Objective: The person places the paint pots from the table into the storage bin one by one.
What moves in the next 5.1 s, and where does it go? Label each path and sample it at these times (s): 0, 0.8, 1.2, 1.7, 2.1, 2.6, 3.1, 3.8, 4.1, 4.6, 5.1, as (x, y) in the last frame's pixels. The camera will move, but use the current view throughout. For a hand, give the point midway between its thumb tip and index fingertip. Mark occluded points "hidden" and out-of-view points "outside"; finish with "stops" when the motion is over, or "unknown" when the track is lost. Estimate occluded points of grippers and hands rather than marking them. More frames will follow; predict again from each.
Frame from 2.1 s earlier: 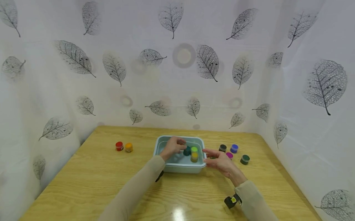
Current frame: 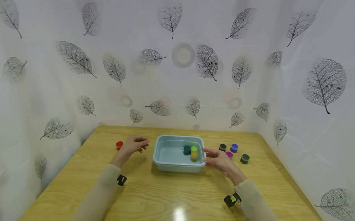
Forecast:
orange paint pot: (129, 147) (129, 147) (129, 147) (131, 149) (132, 149) (138, 145) (149, 140) (159, 138) (163, 139) (170, 141) (179, 146)
left hand: (148, 141) (130, 141) (131, 143) (133, 148) (134, 148) (139, 144) (150, 139) (162, 139) (165, 139) (171, 142) (181, 147)

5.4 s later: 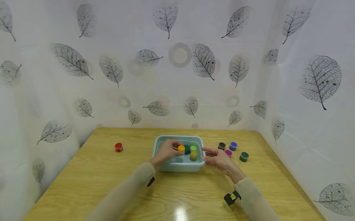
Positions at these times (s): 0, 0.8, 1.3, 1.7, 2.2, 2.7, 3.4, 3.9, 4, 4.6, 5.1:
orange paint pot: (181, 149) (185, 155) stops
left hand: (182, 151) (186, 156) (185, 157) (186, 156) (186, 155) (186, 151) (170, 140) (161, 139) (159, 140) (143, 140) (130, 140)

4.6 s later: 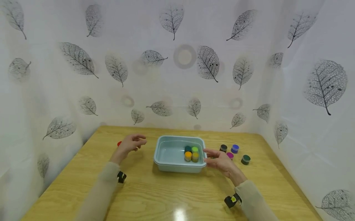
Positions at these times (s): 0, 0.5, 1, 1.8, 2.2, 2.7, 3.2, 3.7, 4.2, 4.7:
red paint pot: (119, 144) (119, 144) (119, 144) (121, 145) (121, 145) (124, 144) (134, 140) (142, 138) (151, 138) (162, 137)
left hand: (146, 140) (133, 139) (124, 139) (122, 143) (123, 144) (126, 144) (135, 140) (145, 138) (154, 137) (164, 137)

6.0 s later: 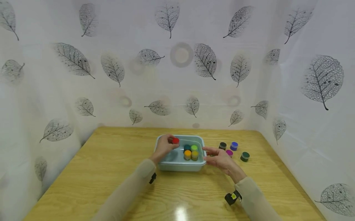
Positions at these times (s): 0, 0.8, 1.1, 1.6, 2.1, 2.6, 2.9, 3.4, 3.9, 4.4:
red paint pot: (176, 142) (179, 143) (179, 145) (179, 148) stops
left hand: (177, 143) (180, 145) (180, 147) (180, 149) (180, 149) (179, 149) (179, 150) (179, 145) (176, 141) (168, 138)

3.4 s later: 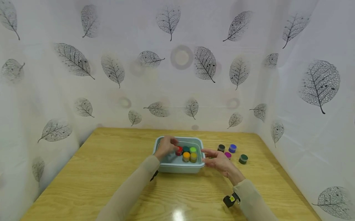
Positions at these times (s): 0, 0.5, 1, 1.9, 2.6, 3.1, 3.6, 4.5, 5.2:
green paint pot: hidden hidden hidden (213, 155) (213, 155) (212, 155) (210, 157) (210, 149) (202, 146)
left hand: (178, 146) (175, 142) (168, 139) (155, 147) stops
right hand: (202, 155) (202, 155) (203, 154) (218, 152) (214, 152) (211, 153) (209, 157) (209, 148) (200, 147)

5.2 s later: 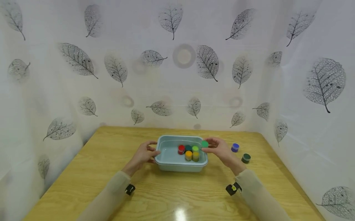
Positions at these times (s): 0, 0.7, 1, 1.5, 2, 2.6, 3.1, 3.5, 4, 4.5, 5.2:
green paint pot: (205, 145) (190, 149) (187, 149) (183, 150) (182, 153) (182, 154) stops
right hand: (202, 146) (188, 149) (185, 150) (181, 150) (180, 153) (180, 154) (180, 154) (179, 155) (181, 151) (190, 147) (209, 145)

